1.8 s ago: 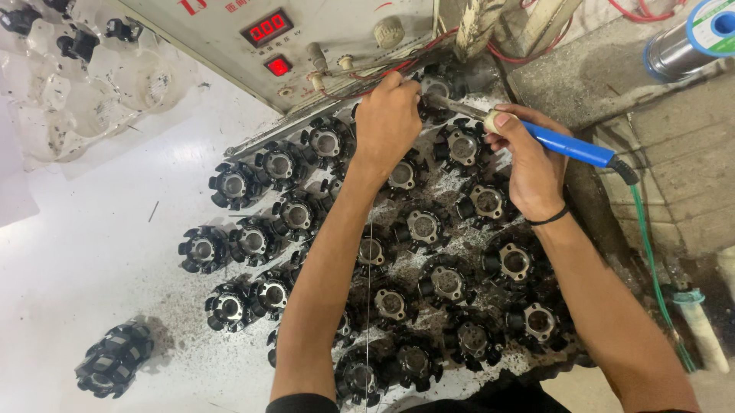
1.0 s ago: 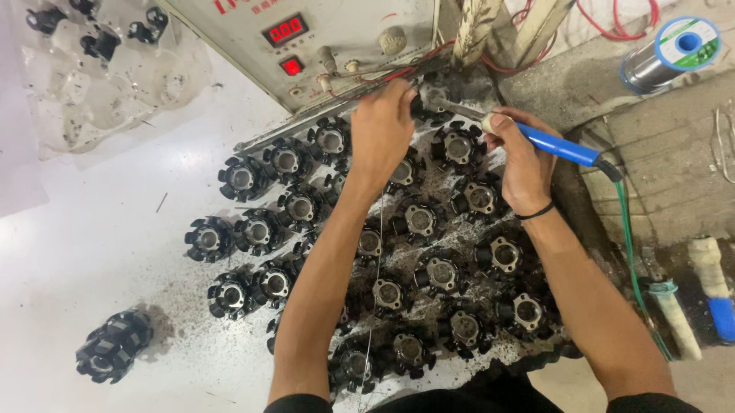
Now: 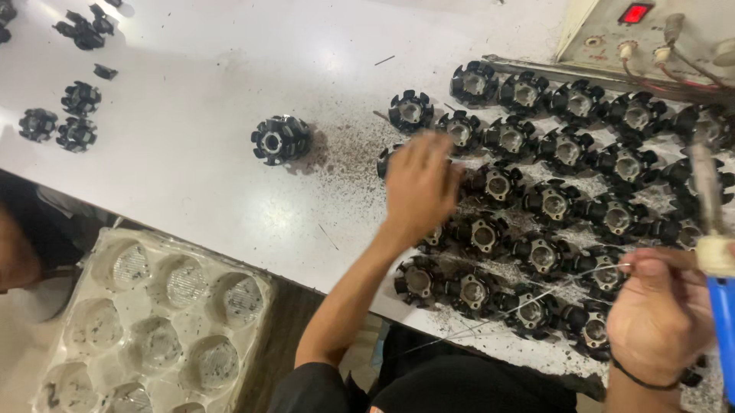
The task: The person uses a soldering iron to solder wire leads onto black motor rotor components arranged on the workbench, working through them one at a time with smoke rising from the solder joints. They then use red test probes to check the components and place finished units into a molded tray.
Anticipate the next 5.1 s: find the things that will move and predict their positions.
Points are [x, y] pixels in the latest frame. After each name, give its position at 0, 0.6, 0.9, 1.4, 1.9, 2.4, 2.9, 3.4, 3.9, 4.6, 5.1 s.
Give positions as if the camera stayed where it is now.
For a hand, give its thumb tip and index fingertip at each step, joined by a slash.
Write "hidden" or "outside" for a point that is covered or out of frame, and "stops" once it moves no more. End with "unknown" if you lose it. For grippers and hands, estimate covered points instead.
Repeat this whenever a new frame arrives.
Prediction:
blue-handled soldering iron: [719, 270] [688, 259] [693, 276] [700, 297] [692, 293] [652, 284] [627, 283] [550, 284] [449, 261] [449, 174] [442, 177]
thin solder wire: [523, 307] [525, 288] [527, 304] [515, 318] [510, 316] [489, 313] [477, 313] [430, 314] [390, 282] [298, 228] [300, 233]
black motor rotor: [410, 111] [425, 78] [426, 82] [426, 82] [426, 82] [426, 82] [426, 82] [426, 82] [426, 82] [426, 82] hidden
black motor rotor: [397, 164] [409, 116] [414, 123] stops
black motor rotor: [272, 141] [272, 141] [272, 141] [301, 149] [394, 169] stops
black motor rotor: [288, 139] [288, 139] [288, 139] [288, 139] [288, 139] [326, 147] [380, 212] stops
black motor rotor: [302, 137] [302, 137] [302, 137] [302, 137] [302, 137] [302, 137] [333, 158] [333, 244] [367, 262] stops
left hand: [464, 167]/[458, 145] [424, 96]/[425, 75] [364, 107]/[337, 88] [296, 172]/[289, 139] [386, 193]/[381, 174] [343, 161]/[324, 157] [355, 176]/[334, 162] [337, 269]/[327, 247] [401, 280]/[408, 250] [352, 167]/[360, 159] [363, 167]/[366, 161]
right hand: [645, 259]/[657, 260] [626, 255]/[660, 244] [637, 278]/[640, 278] [636, 289]/[641, 292] [629, 288]/[691, 280] [595, 277]/[654, 269] [574, 277]/[624, 265] [507, 276]/[543, 259] [422, 271]/[432, 243] [439, 167]/[437, 163] [434, 170]/[432, 166]

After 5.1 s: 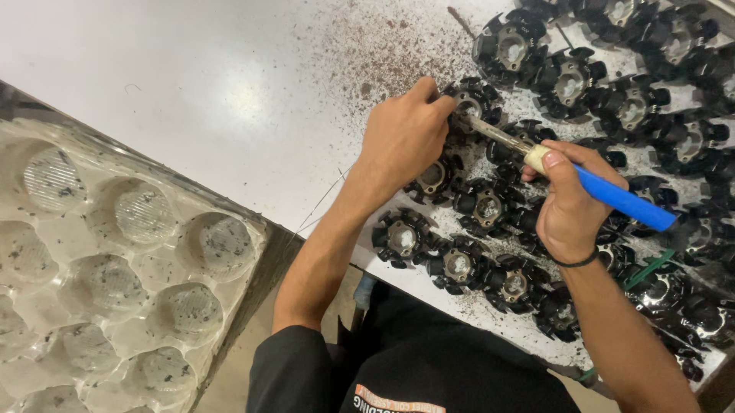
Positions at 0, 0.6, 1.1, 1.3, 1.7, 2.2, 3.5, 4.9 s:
blue-handled soldering iron: [563, 170] [562, 169] [570, 170] [567, 169] [566, 171] [545, 252] [519, 242] [493, 309]
thin solder wire: [327, 197] [328, 203] [335, 199] [334, 201] [332, 202] [312, 235] [321, 243] hidden
left hand: [440, 118]/[446, 110] [441, 113]/[445, 111] [442, 122]/[444, 122] [442, 120]/[452, 112] [443, 116]/[450, 108] [405, 187]/[410, 178] [401, 204]/[407, 192] [360, 261]/[366, 250]
right hand: [554, 155]/[549, 145] [557, 153]/[551, 147] [564, 155]/[558, 146] [563, 155]/[556, 145] [558, 157]/[552, 147] [540, 238]/[533, 229] [509, 234]/[505, 223] [483, 299]/[481, 285]

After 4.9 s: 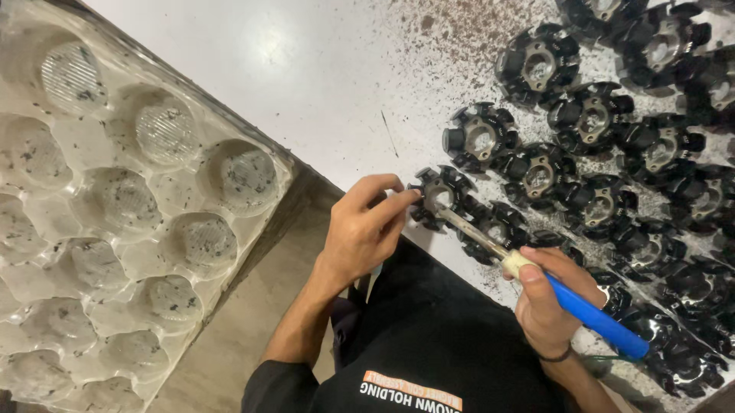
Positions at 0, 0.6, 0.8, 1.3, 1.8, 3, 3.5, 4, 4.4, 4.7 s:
blue-handled soldering iron: [537, 279] [523, 268] [517, 275] [523, 272] [526, 270] [635, 149] [636, 127] [662, 203] [649, 168] [643, 155]
thin solder wire: hidden hidden hidden hidden hidden [366, 138] [369, 142] [335, 160] [366, 145] [370, 145]
left hand: [402, 206]/[414, 194] [407, 215]/[419, 197] [406, 209]/[419, 194] [405, 208]/[417, 196] [405, 208]/[415, 195] [492, 69]/[505, 54] [491, 79]/[509, 66] [425, 121]/[437, 105] [479, 93]/[499, 71] [490, 86]/[507, 71]
right hand: [528, 267]/[527, 252] [516, 256]/[512, 243] [505, 262]/[505, 247] [517, 259]/[517, 248] [514, 259]/[515, 247] [630, 126]/[623, 124] [631, 99]/[621, 116] [666, 191]/[659, 186] [643, 157]/[647, 147] [637, 137]/[641, 130]

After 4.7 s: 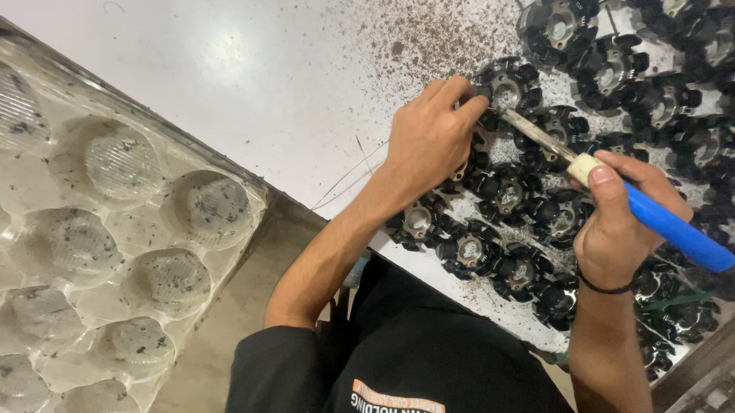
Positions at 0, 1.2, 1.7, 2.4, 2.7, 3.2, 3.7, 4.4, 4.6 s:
blue-handled soldering iron: [609, 185] [547, 252] [530, 261] [502, 316] [498, 319] [552, 345] outside outside outside
thin solder wire: [350, 176] [308, 204] [312, 222] [293, 243] [287, 250] hidden hidden hidden hidden
left hand: [465, 117]/[481, 104] [408, 189]/[424, 171] [413, 192]/[425, 175] [366, 248]/[382, 235] [373, 249]/[390, 236] [362, 262]/[363, 262] outside [470, 312]/[475, 309] [492, 327]/[511, 309]
right hand: [603, 169]/[605, 161] [540, 239]/[542, 234] [523, 245]/[531, 237] [493, 307]/[500, 289] [486, 304]/[494, 285] [545, 327]/[554, 311] outside outside outside

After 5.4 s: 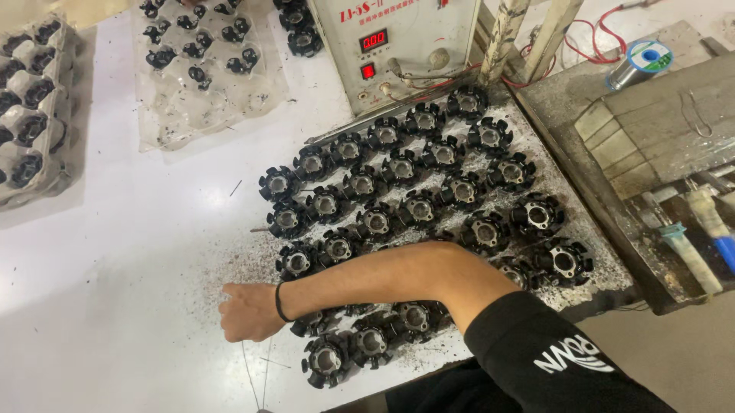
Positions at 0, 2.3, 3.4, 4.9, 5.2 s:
test probes with red leads: hidden outside [678, 230] [571, 205] [573, 184]
left hand: [274, 372]/[262, 362] outside [654, 385]/[658, 378] [627, 365]/[643, 356] [619, 354]/[642, 352]
right hand: [250, 328]/[254, 328] outside [685, 237]/[679, 225] [562, 199]/[564, 195] [565, 181]/[562, 174]

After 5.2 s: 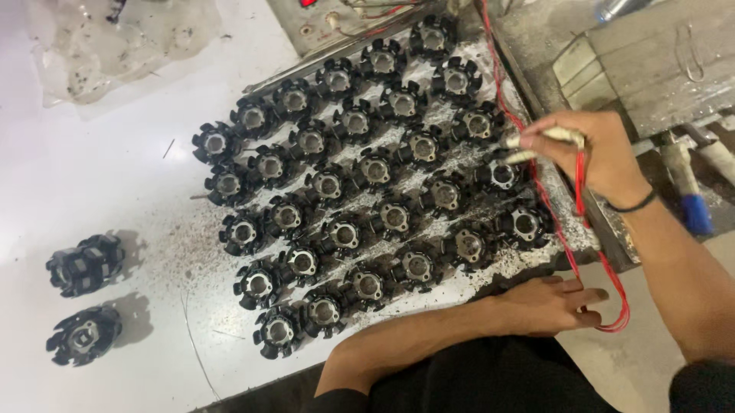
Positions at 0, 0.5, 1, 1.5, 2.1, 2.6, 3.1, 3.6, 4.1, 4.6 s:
test probes with red leads: [540, 142] [506, 109] [477, 62] [443, 20] [376, 44] [404, 84] [433, 129] [447, 159] [463, 193] [496, 245]
left hand: [571, 320]/[593, 318] [578, 310]/[640, 327] [587, 321]/[626, 295] [584, 315]/[601, 269] [580, 315]/[591, 264] [590, 325]/[594, 289] [591, 324]/[609, 315] [602, 351]/[593, 330] [601, 359]/[588, 344] [608, 374]/[595, 362]
right hand: [529, 141]/[527, 132] [493, 108]/[495, 102] [458, 61]/[460, 52] [421, 12]/[427, 2] [357, 42]/[361, 35] [394, 89]/[395, 81] [421, 133]/[422, 124] [436, 163]/[435, 155] [446, 194]/[446, 186] [484, 248]/[482, 238]

